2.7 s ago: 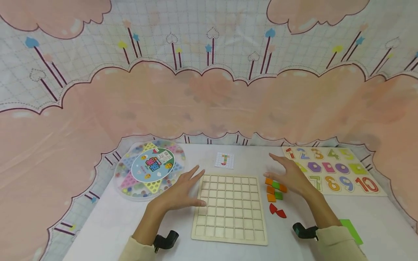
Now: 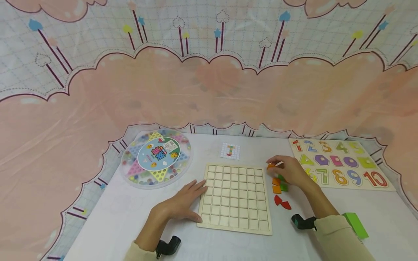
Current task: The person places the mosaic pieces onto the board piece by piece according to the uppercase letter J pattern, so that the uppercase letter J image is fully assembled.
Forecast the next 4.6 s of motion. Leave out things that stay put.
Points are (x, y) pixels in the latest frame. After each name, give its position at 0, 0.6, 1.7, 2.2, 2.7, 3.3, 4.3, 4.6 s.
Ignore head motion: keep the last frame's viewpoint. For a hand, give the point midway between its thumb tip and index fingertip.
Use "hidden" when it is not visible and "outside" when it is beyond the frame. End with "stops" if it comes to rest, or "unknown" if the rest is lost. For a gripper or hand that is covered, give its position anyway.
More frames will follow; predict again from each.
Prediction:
orange square mosaic tile: (271, 166) (253, 170) (226, 175) stops
right hand: (263, 167) (246, 170) (221, 178) (221, 177) (222, 178) (223, 177) (268, 166) (278, 168)

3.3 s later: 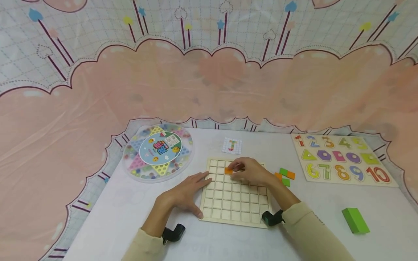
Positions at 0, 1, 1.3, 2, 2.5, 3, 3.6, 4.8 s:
green square mosaic tile: (283, 172) (283, 172) (283, 172) (284, 171) (284, 171) (284, 172) (284, 166) (249, 166)
right hand: (225, 173) (270, 162) (280, 164) (276, 172) (276, 174) (276, 174) (276, 166) (242, 167)

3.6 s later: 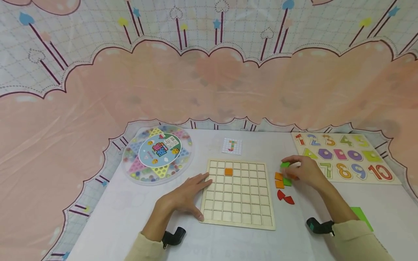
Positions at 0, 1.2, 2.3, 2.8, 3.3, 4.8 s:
green square mosaic tile: (285, 165) (249, 166) (237, 172) stops
right hand: (277, 166) (242, 167) (230, 173) (231, 173) (231, 173) (283, 171)

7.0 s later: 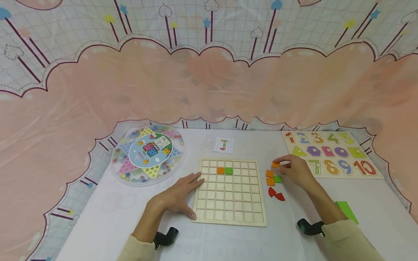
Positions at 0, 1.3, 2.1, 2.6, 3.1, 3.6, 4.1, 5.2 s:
orange square mosaic tile: (276, 165) (238, 171) stops
right hand: (270, 167) (232, 171) (232, 171) (232, 172) (233, 173) (242, 166) (262, 168) (263, 176)

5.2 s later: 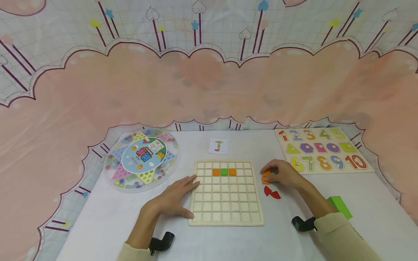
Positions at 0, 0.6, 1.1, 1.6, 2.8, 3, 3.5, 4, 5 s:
orange square mosaic tile: (266, 174) (262, 169) (245, 169) (231, 173) (224, 179) stops
right hand: (258, 175) (256, 170) (238, 171) (226, 174) (219, 181) (219, 181) (219, 181) (223, 176) (260, 174)

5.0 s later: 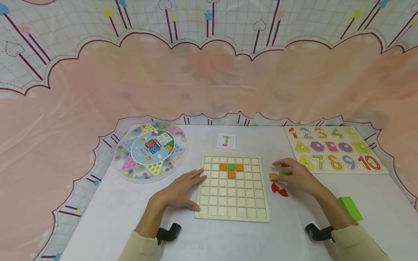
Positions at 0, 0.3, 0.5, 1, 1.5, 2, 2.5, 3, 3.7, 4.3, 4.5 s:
green square mosaic tile: (283, 174) (283, 175) (283, 175) (283, 175) (283, 175) (281, 168) (270, 165) (249, 171) (232, 182) stops
right hand: (268, 171) (275, 174) (275, 174) (275, 175) (275, 176) (273, 169) (263, 165) (243, 173) (228, 184) stops

